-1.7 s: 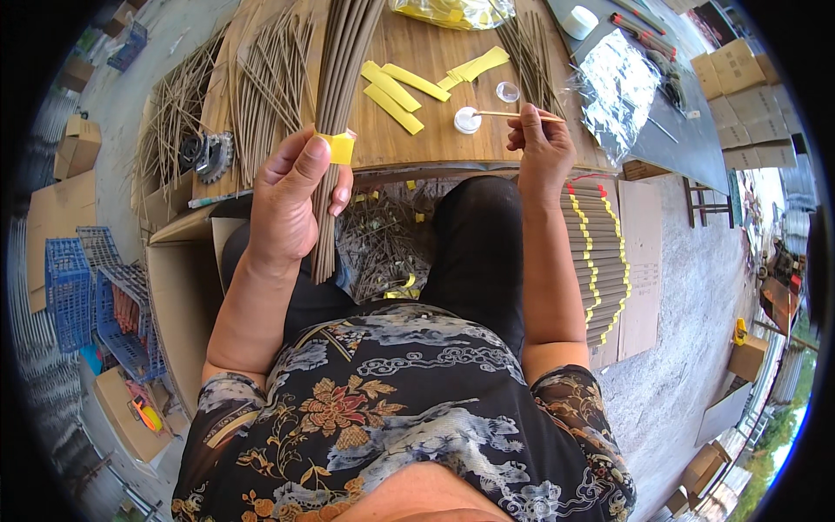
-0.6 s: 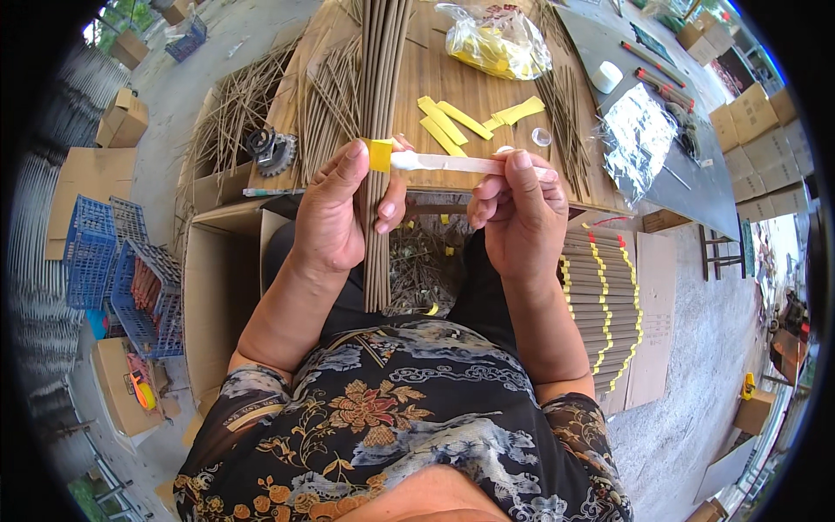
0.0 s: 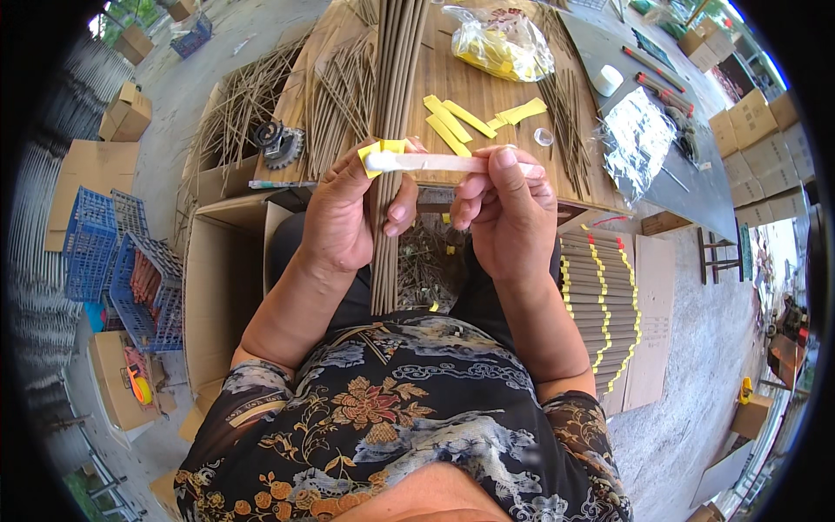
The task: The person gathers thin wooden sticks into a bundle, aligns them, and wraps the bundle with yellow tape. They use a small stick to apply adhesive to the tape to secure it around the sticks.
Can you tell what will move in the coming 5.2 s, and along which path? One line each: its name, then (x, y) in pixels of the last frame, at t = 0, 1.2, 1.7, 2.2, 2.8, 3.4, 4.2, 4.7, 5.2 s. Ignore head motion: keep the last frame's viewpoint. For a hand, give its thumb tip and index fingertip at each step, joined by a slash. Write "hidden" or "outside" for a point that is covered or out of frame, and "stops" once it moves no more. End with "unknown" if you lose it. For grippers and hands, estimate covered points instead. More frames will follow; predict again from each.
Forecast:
bundle of thin brown sticks: (390, 146) (382, 136) (410, 130) (407, 130) (424, 147) (419, 156) (424, 154) (424, 156) (393, 137)
flat wooden glue applicator: (447, 163) (545, 138) (512, 149) stops
yellow tape strip: (380, 154) (382, 133) (410, 131) (409, 132) (425, 164) (417, 174) (416, 176) (419, 174) (394, 145)
left hand: (363, 146)/(415, 146) (357, 123)/(406, 136) (388, 121)/(425, 133) (387, 121)/(425, 136) (400, 160)/(429, 147) (393, 160)/(437, 170) (398, 160)/(432, 167) (398, 160)/(436, 165) (370, 138)/(416, 135)
right hand: (511, 154)/(483, 155) (550, 164)/(552, 151) (508, 173)/(511, 155) (498, 183)/(519, 150) (414, 183)/(403, 148) (424, 190)/(408, 157) (426, 166)/(411, 172) (432, 174)/(413, 165) (454, 157)/(431, 103)

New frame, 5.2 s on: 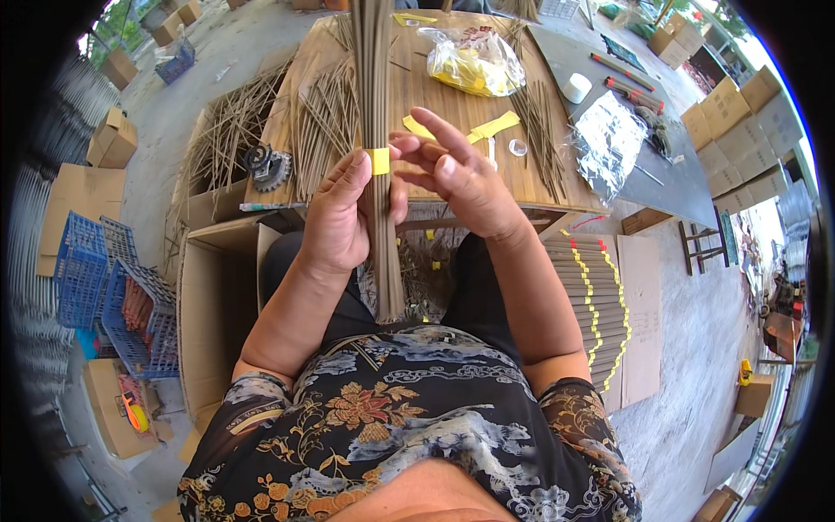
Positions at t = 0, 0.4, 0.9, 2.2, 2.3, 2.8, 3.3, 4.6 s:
bundle of thin brown sticks: (377, 154) (353, 159) (355, 187) (355, 208) (355, 207) (358, 217) (372, 201) (342, 234)
yellow tape strip: (378, 161) (366, 178) hidden hidden hidden hidden hidden (300, 255)
left hand: (357, 155)/(398, 150) (317, 150)/(337, 110) (302, 109)/(313, 96) (294, 95)/(312, 97) (296, 96)/(314, 96) (329, 117)/(352, 101) (261, 146)/(307, 104) (434, 199)/(392, 94)
right hand: (433, 167)/(409, 122) (378, 222)/(373, 209) (344, 224)/(364, 205) (346, 242)/(356, 235) (349, 247)/(357, 230) (332, 230)/(346, 232) (348, 211)/(353, 207) (409, 204)/(434, 164)

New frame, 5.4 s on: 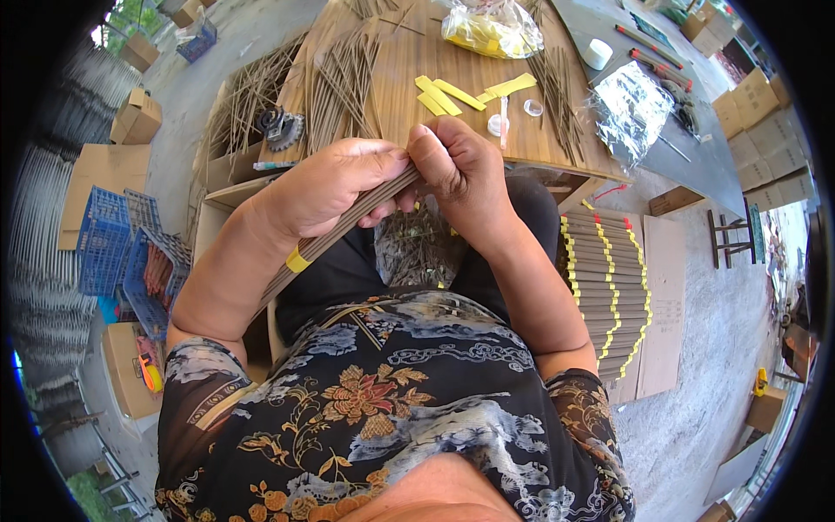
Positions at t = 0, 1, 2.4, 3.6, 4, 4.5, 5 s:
bundle of thin brown sticks: (337, 231) (334, 250) (305, 225) (306, 217) (297, 219) (298, 220) (293, 211)
yellow tape strip: (298, 261) (306, 283) (285, 248) (285, 244) (280, 244) stops
yellow tape strip: hidden hidden hidden (466, 59) (419, 66) (435, 56) (372, 168)
yellow tape strip: (434, 107) (434, 107) (431, 113) (414, 109) stops
left hand: (405, 148)/(419, 180) (375, 174)/(387, 201) (338, 156)/(351, 177) (334, 147)/(350, 170) (323, 142)/(345, 163) (316, 142)/(347, 147) (297, 125)/(330, 136)
right hand: (414, 135)/(417, 162) (388, 182)/(385, 174) (451, 137)/(453, 135) (466, 77)/(472, 84) (440, 83)/(441, 98) (438, 77)/(436, 90) (388, 197)/(386, 193)

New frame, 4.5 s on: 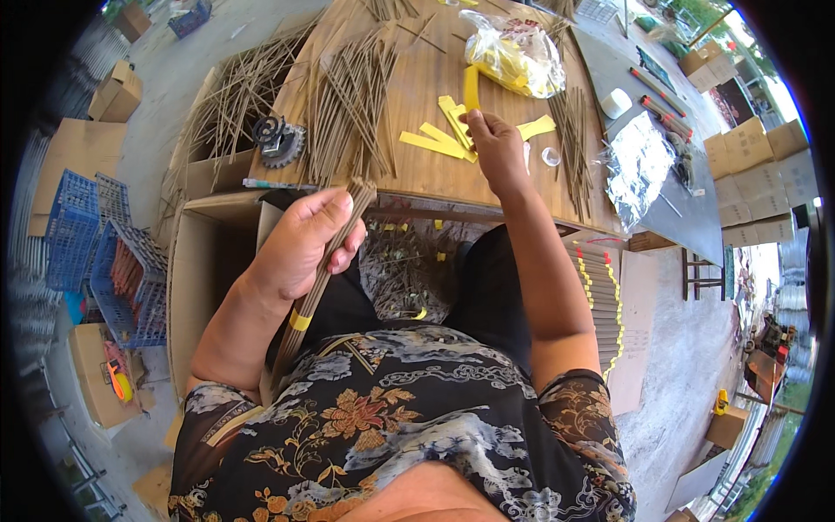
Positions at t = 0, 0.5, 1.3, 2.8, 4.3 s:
bundle of thin brown sticks: (317, 284) (321, 288) (340, 329) (371, 312) (453, 405)
yellow tape strip: (300, 320) (309, 335) (318, 359) hidden hidden
yellow tape strip: (471, 90) (400, 224) (412, 262) (409, 252) (477, 365)
left hand: (344, 194)/(373, 197) (331, 181)/(369, 198) (385, 245)/(407, 243) (397, 255)/(416, 270) (484, 398)/(468, 307)
right hand: (472, 117)/(463, 127) (418, 264)/(409, 252) (424, 267)/(418, 262) (414, 269)/(432, 269) (491, 408)/(479, 383)

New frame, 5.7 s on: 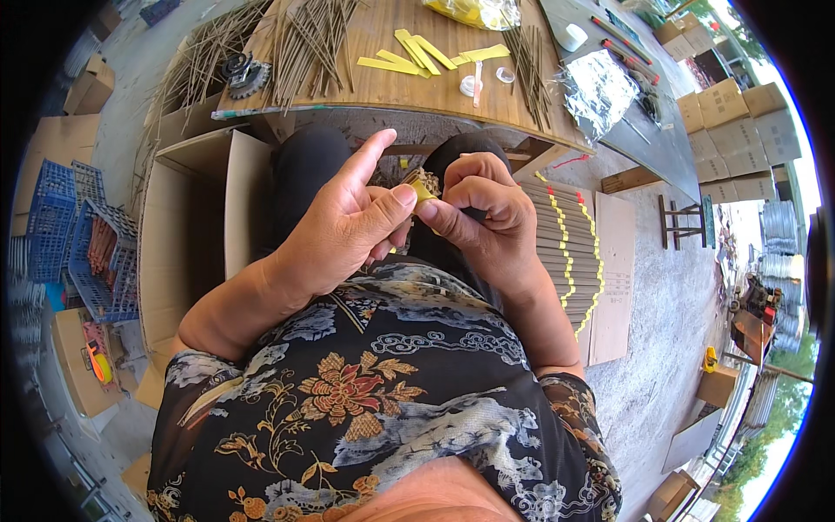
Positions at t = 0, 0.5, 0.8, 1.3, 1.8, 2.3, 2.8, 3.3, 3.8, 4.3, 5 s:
bundle of thin brown sticks: (398, 215) (384, 188) (391, 187) (393, 227) (384, 243) (380, 257) (380, 251) (375, 184) (393, 194) (463, 128) (394, 81)
yellow tape strip: hidden hidden hidden hidden hidden hidden hidden hidden (356, 230) (373, 160) (391, 98)
yellow tape strip: (420, 191) (394, 148) (377, 145) (394, 180) (426, 232) (427, 258) (432, 252) (399, 152) (434, 156) (457, 123) (410, 44)
left hand: (416, 188)/(394, 145) (398, 164)/(360, 112) (399, 172)/(360, 115) (409, 210)/(387, 146) (421, 234)/(421, 166) (416, 208)/(444, 183) (426, 207)/(437, 172) (389, 151)/(391, 139) (416, 128)/(446, 134) (468, 118)/(474, 116) (393, 33)/(414, 44)
right hand: (421, 218)/(452, 213) (412, 181)/(416, 176) (411, 182)/(398, 172) (424, 224)/(415, 201) (441, 240)/(422, 218) (447, 254)/(431, 243) (466, 260)/(431, 224) (402, 175)/(413, 174) (443, 174)/(460, 152) (455, 157)/(477, 98) (473, 96)/(491, 107)

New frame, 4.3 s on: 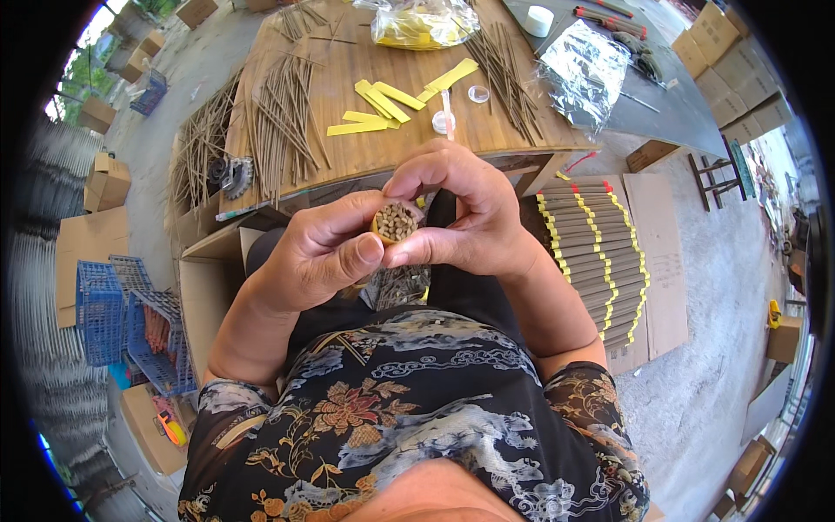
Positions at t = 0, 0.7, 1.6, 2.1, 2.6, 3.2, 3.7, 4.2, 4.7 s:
bundle of thin brown sticks: (389, 238) (329, 185) (308, 223) (299, 247) (297, 246) (294, 249) (296, 244) (310, 201) (319, 188)
flat wooden glue applicator: (447, 115) (451, 116) (387, 144) (346, 179) (320, 181) (310, 184) (321, 201) (451, 115) (445, 117)
yellow tape strip: (319, 293) (331, 207) (318, 256) (310, 281) (313, 281) (310, 283) (313, 276) (317, 224) (322, 211)
yellow tape strip: (381, 235) (334, 135) (289, 148) (274, 167) (258, 167) (254, 174) (252, 161) (295, 141) (322, 132)
left hand: (375, 243)/(406, 209) (310, 133)/(340, 130) (254, 145)/(304, 133) (243, 164)/(285, 154) (225, 169)/(282, 147) (232, 175)/(264, 146) (220, 167)/(273, 149) (266, 141)/(308, 123) (294, 128)/(332, 116)
right hand: (393, 268)/(397, 194) (448, 133)/(473, 136) (406, 167)/(402, 158) (368, 204)/(364, 193) (352, 210)/(341, 178) (341, 216)/(331, 186) (347, 227)/(334, 204) (461, 124)/(466, 125) (454, 111)/(469, 108)

